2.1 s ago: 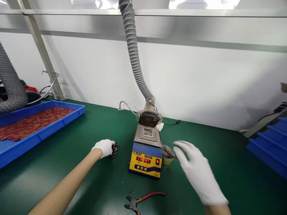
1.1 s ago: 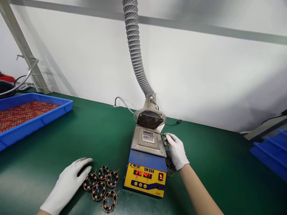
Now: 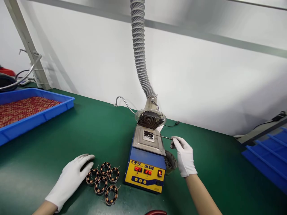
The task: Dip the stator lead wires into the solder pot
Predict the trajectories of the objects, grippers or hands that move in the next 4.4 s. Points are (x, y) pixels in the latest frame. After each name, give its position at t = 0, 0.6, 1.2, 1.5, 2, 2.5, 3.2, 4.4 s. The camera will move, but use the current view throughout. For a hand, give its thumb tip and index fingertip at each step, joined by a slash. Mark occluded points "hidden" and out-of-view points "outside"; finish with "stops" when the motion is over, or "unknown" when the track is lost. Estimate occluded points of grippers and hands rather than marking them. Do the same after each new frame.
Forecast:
thin metal scraper: (163, 137) (158, 142) (163, 143) (160, 141) (160, 140) (160, 147) (150, 153) hidden
left hand: (91, 161)/(94, 158) (90, 161)/(94, 157) (90, 161)/(94, 157) (90, 161)/(94, 157) (91, 161)/(94, 157) (91, 161)/(94, 157) (91, 161)/(94, 158) (113, 203)/(118, 201)
right hand: (173, 138)/(171, 139) (168, 143)/(167, 143) (168, 142)/(166, 142) (171, 142)/(169, 143) (168, 140)/(166, 141) (164, 149)/(161, 146) (158, 173)/(150, 166) (173, 176)/(164, 157)

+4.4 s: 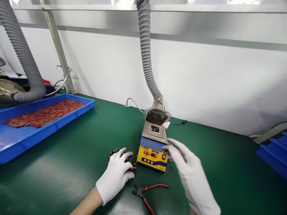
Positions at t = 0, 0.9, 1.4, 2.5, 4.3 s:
copper-wound stator: (131, 168) (160, 162) (159, 160) (154, 161) (159, 161)
left hand: (130, 170)/(133, 170) (161, 178)/(164, 155) (144, 138)/(148, 146) (131, 136)/(130, 136) (137, 131)/(136, 128)
right hand: (168, 145)/(165, 139) (197, 155)/(190, 148) (167, 162)/(156, 145) (161, 160)/(151, 147) (151, 161)/(165, 153)

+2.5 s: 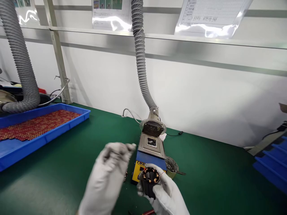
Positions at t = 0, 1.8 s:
left hand: (125, 155)/(124, 154) (131, 148)/(131, 144)
right hand: (156, 181)/(147, 165) (147, 182)/(161, 172)

